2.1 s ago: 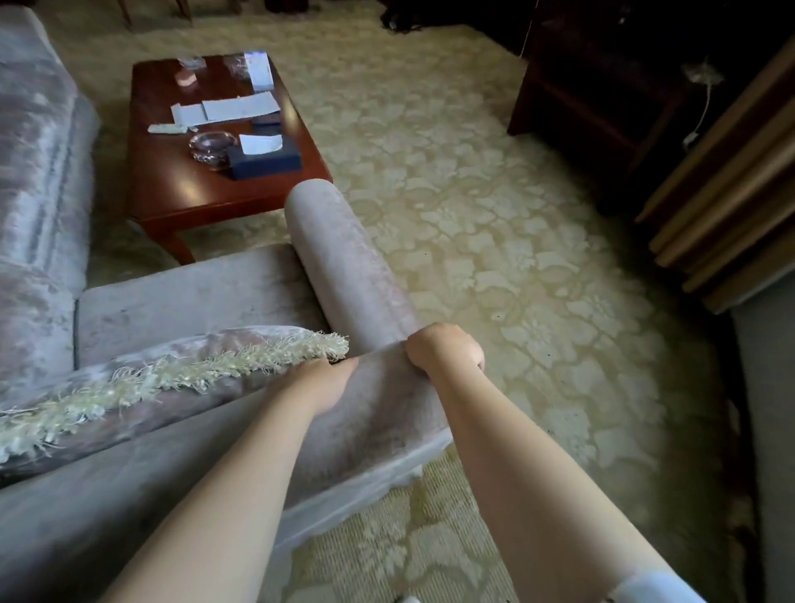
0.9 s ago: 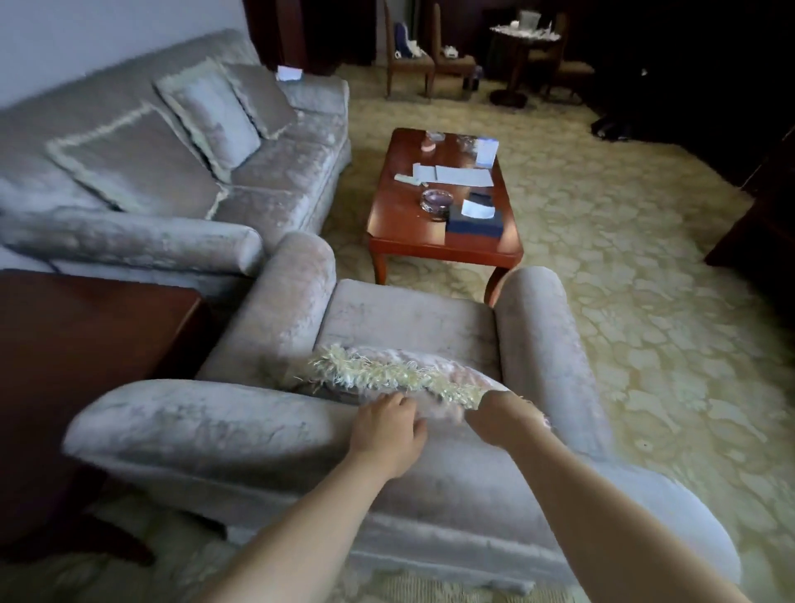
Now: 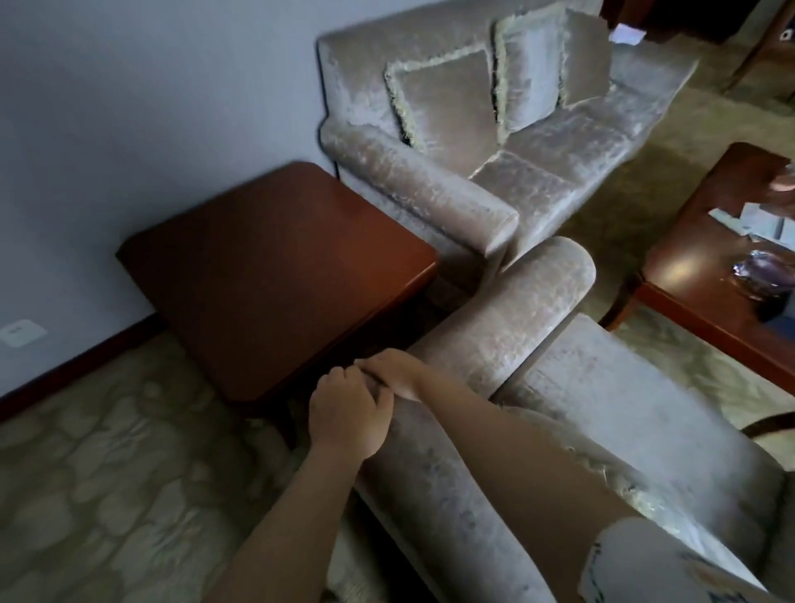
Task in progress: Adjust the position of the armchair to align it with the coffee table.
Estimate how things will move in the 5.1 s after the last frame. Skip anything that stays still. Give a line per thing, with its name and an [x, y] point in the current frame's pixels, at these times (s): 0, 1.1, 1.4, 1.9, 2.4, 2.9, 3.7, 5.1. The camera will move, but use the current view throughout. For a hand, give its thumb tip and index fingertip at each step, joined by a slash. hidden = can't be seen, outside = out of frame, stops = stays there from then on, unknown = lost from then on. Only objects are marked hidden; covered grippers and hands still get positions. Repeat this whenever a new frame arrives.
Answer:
gray velvet armchair: [584, 454] [601, 506] [607, 511] [607, 511] [657, 567] outside outside outside
left hand: [381, 379]/[359, 379] [327, 425]/[319, 423] [371, 443]/[360, 416] outside outside outside outside/[539, 602] [267, 495]/[269, 508]
right hand: [358, 363]/[351, 382] [330, 401]/[338, 409] [404, 459]/[417, 451] outside outside outside outside [286, 489]/[291, 482]

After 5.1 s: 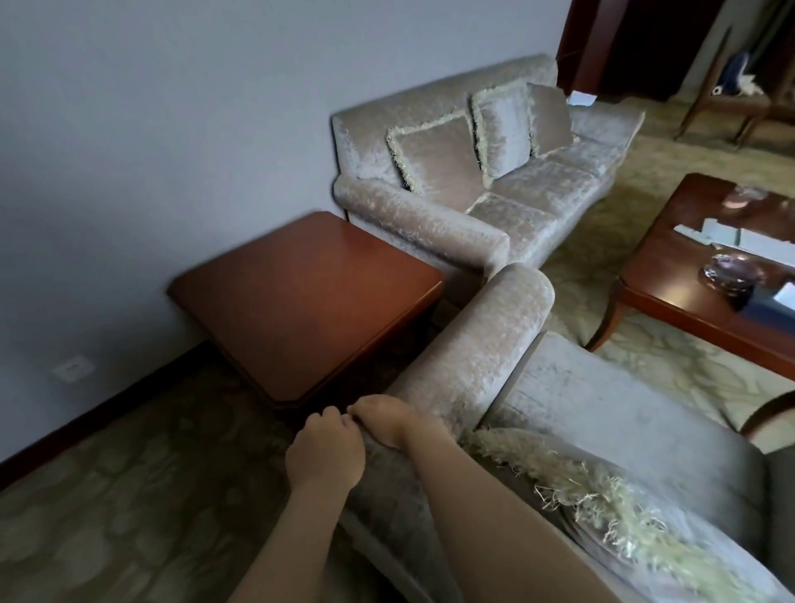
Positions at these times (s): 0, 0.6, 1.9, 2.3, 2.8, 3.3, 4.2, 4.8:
gray velvet armchair: [590, 472] [633, 541] [648, 519] [636, 542] [586, 528] [586, 528] [583, 492] [597, 534]
left hand: [340, 409]/[340, 425] [453, 490]/[441, 470] outside outside outside [402, 496]/[359, 433] [322, 431]/[316, 444] [320, 432]/[306, 435]
right hand: [350, 417]/[351, 420] [464, 466]/[468, 474] outside outside outside [440, 469]/[462, 459] [324, 427]/[324, 438] [335, 423]/[350, 430]

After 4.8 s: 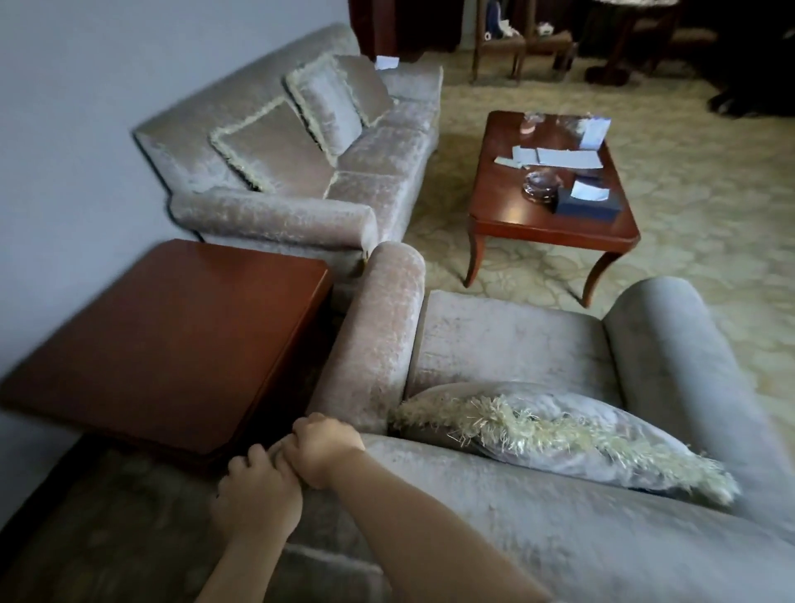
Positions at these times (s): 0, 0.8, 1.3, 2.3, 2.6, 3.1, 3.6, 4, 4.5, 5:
gray velvet armchair: [522, 416] [522, 423] [522, 423] [522, 423] [522, 423] [522, 423] [552, 425] [563, 420] [560, 422] [571, 396]
left hand: [274, 452]/[261, 463] outside/[730, 491] outside/[715, 504] outside [781, 430]/[733, 437] [708, 461]/[679, 478] [676, 451]/[664, 471] [681, 457]/[680, 482] [662, 461]/[646, 471] [634, 335]/[635, 352]
right hand: [285, 437]/[302, 436] outside outside outside [789, 357]/[761, 353] [711, 438]/[675, 426] [667, 437]/[660, 433] [680, 440]/[661, 432] [673, 440]/[665, 438] [635, 329]/[646, 331]

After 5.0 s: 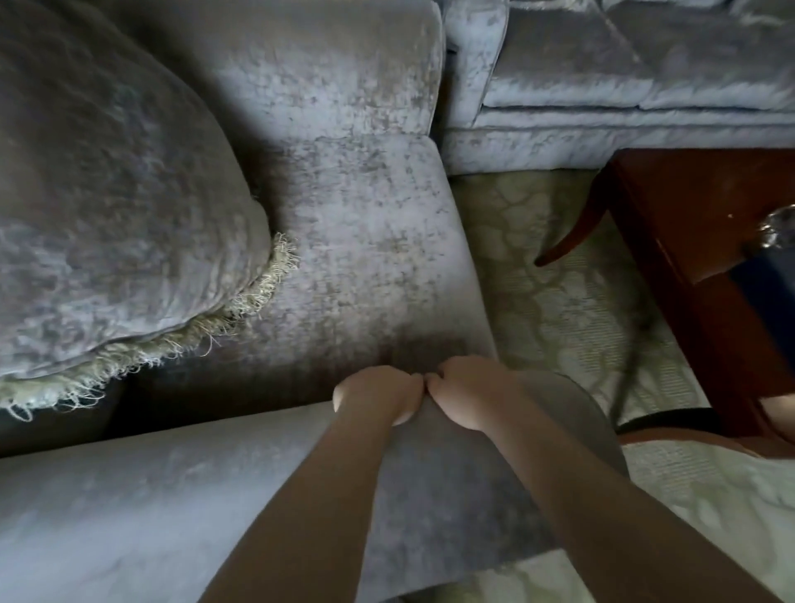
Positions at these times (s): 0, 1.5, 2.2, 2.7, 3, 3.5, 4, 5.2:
gray velvet armchair: [248, 274] [195, 306] [171, 331] outside outside [3, 150] [66, 148] [228, 249]
left hand: [416, 369]/[398, 397] [23, 429]/[57, 415] [37, 450]/[48, 444] outside unknown
right hand: [429, 367]/[442, 398] [79, 424]/[101, 434] [72, 440]/[108, 428] [1, 527]/[53, 496] unknown

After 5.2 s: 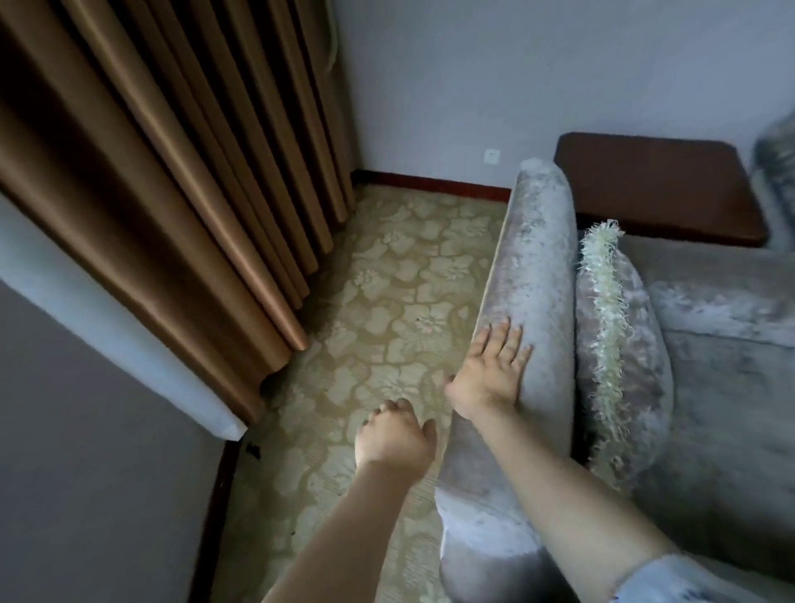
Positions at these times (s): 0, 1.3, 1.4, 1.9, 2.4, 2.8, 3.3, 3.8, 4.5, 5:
gray velvet armchair: [634, 398] [634, 398] [634, 398] [617, 362] [612, 330] [636, 291] [617, 281] [616, 252] [616, 252] [633, 274]
left hand: [426, 417]/[399, 412] [476, 174]/[480, 163] [489, 173]/[496, 162] [554, 167]/[554, 170] [554, 167]/[555, 173] [555, 165]/[558, 173] [555, 169]/[558, 173] [560, 197]/[566, 210] [500, 228]/[488, 247] [499, 191]/[508, 196]
right hand: [439, 373]/[492, 323] [495, 198]/[534, 191] [512, 188]/[545, 187] [554, 168]/[559, 193] [563, 173]/[559, 181] [552, 174]/[543, 175] [571, 180]/[569, 196] [545, 191]/[550, 218] [535, 187]/[516, 208] [522, 176]/[514, 185]

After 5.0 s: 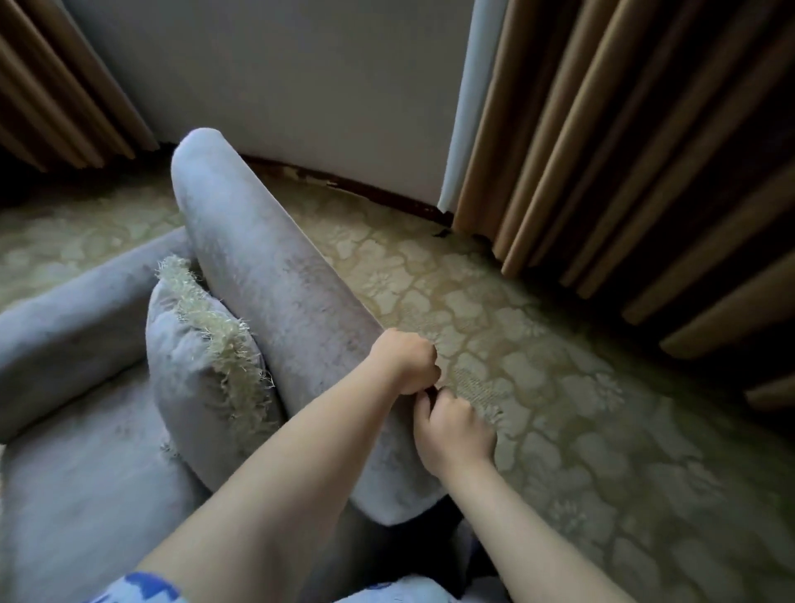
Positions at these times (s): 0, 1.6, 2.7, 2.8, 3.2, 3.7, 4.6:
gray velvet armchair: [193, 385] [205, 454] stops
left hand: [434, 361]/[419, 371] [352, 297]/[282, 293] [220, 179]/[211, 213] [219, 176]/[210, 209] [218, 183]/[200, 216] [196, 200]/[190, 243] [212, 201]/[268, 194]
right hand: [421, 389]/[438, 401] [464, 361]/[469, 350] [210, 127]/[215, 126] [197, 126]/[201, 127] [172, 177]/[171, 179] [124, 171]/[120, 168] [155, 172]/[143, 178]

